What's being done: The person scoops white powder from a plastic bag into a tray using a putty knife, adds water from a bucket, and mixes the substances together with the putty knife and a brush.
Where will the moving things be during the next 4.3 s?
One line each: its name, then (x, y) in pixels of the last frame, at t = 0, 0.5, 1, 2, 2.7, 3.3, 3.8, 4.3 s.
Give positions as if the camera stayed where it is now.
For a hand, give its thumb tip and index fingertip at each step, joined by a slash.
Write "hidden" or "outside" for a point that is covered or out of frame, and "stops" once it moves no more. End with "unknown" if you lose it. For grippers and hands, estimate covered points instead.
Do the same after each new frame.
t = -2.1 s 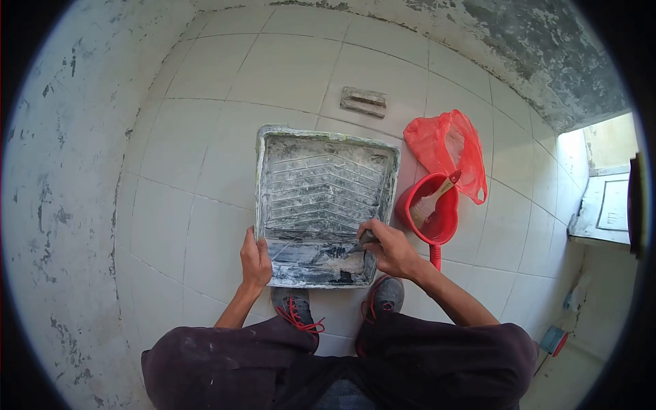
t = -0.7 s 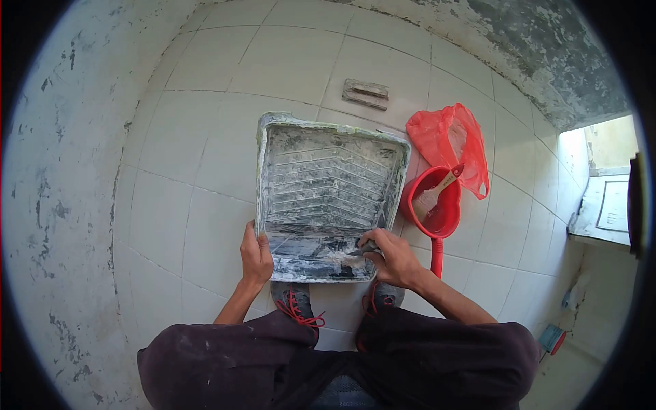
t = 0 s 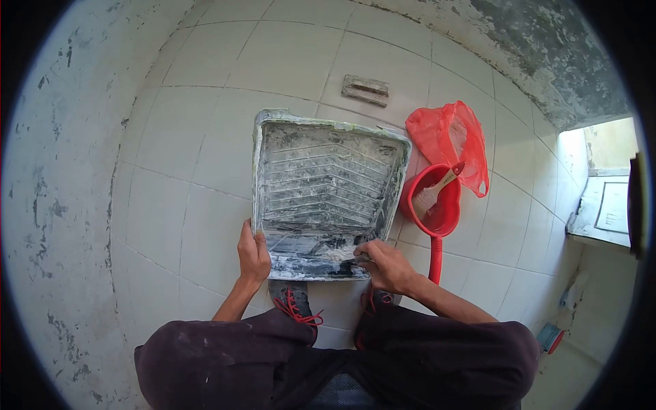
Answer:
dark-handled putty knife: (360, 258) (365, 242) (362, 252) (358, 243) (339, 253) (345, 265) (348, 262) (359, 261)
right hand: (365, 265)/(361, 252) (371, 251)/(369, 236) (369, 260)/(364, 245) (365, 249)/(361, 235) (348, 258)/(338, 244) (353, 272)/(347, 259) (355, 268)/(348, 256) (363, 268)/(359, 256)

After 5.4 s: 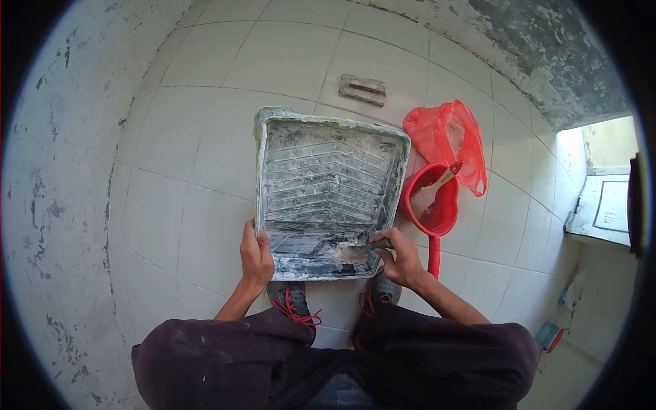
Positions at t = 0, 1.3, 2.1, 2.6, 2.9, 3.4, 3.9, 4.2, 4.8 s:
dark-handled putty knife: (375, 245) (382, 190) stops
wooden paintbrush with red tip: (433, 189) (442, 192) (445, 212) (403, 237) (406, 233) (450, 204) (443, 215) (411, 233) (449, 210)
left hand: (262, 230)/(262, 219) (261, 230)/(261, 220) (282, 236)/(278, 223) stops
right hand: (379, 250)/(379, 237) (465, 177)/(464, 175) (484, 202)/(478, 197) (420, 243)/(425, 236) (428, 237)/(431, 231) (484, 198)/(479, 194) (480, 209)/(475, 202) (427, 237)/(433, 230) (485, 206)/(479, 201)

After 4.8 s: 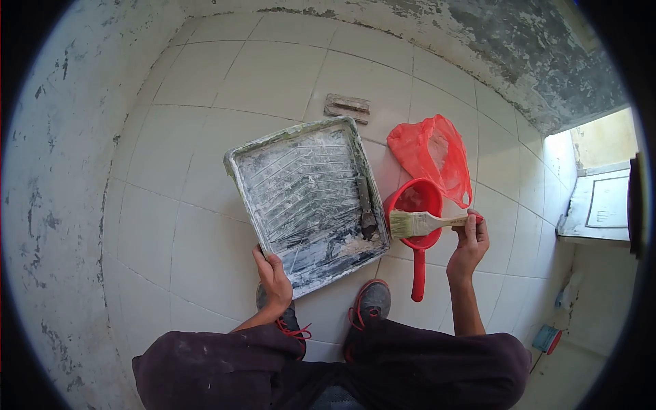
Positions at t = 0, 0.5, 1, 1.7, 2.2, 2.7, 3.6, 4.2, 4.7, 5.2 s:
dark-handled putty knife: (365, 205) (365, 205) (365, 205) (347, 239) (339, 241) (338, 246) (351, 237) (356, 249) (358, 261) (364, 249)
wooden paintbrush with red tip: (433, 222) (423, 213) (416, 204) stops
right hand: (470, 216)/(464, 211) (445, 210)/(446, 205) (366, 210)/(366, 187) (355, 237)/(347, 219) (349, 241)/(339, 224) (342, 245)/(332, 230) (359, 241)/(351, 227) (363, 256)/(363, 244) (367, 266)/(368, 255) (374, 258)/(375, 247)

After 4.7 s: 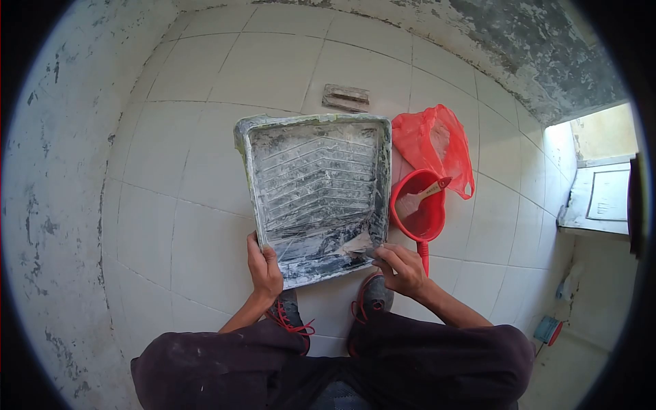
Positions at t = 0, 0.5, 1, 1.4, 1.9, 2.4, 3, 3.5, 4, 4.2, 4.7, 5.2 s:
paint-stained roller tray: (317, 198) (317, 199) (317, 198) (319, 195) (322, 205) (323, 207) stops
dark-handled putty knife: (371, 254) (377, 241) (375, 247) (376, 238) (356, 256) (348, 255) (344, 256) (347, 262) (351, 255) (349, 264) (349, 254) (354, 247)
right hand: (380, 258)/(381, 248) (387, 250)/(388, 239) (385, 249)/(384, 239) (385, 244)/(386, 233) (369, 253)/(366, 249) (362, 253)/(363, 250) (359, 258)/(359, 254) (363, 259)/(365, 255) (366, 257)/(368, 251) (365, 266)/(366, 260) (367, 258)/(365, 251) (370, 255)/(370, 249)

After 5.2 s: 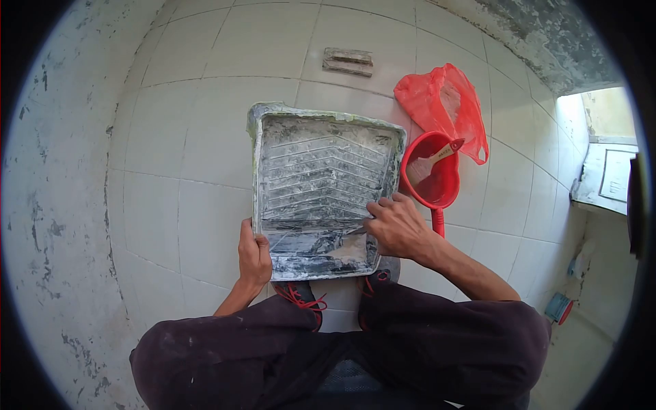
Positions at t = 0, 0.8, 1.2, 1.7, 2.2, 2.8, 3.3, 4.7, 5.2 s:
dark-handled putty knife: (361, 231) (368, 240) (369, 256) (377, 259) (370, 258) (372, 262) (375, 256) (369, 246) (366, 251)
right hand: (379, 239)/(379, 233) (381, 253)/(379, 246) (385, 275)/(376, 261) (385, 278)/(382, 264) (381, 278)/(377, 266) (380, 274)/(379, 263) (383, 272)/(381, 258) (383, 266)/(378, 258) (380, 261)/(375, 257)

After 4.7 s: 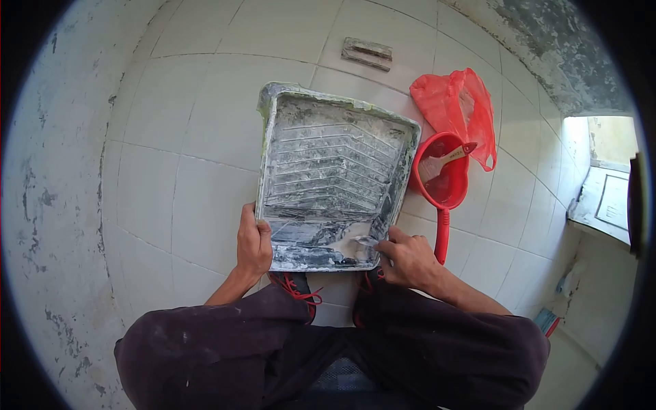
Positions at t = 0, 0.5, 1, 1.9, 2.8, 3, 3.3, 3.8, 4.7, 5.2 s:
dark-handled putty knife: (373, 243) (369, 247) (370, 252) (364, 241) (357, 245) (357, 240) (354, 246) (364, 246) (370, 254) (376, 244)
right hand: (386, 264)/(380, 256) (382, 259)/(378, 254) (383, 266)/(376, 257) (374, 255)/(369, 249) (370, 255)/(364, 247) (369, 254)/(363, 246) (369, 256)/(363, 249) (377, 258)/(375, 252) (382, 274)/(380, 261) (389, 265)/(386, 254)

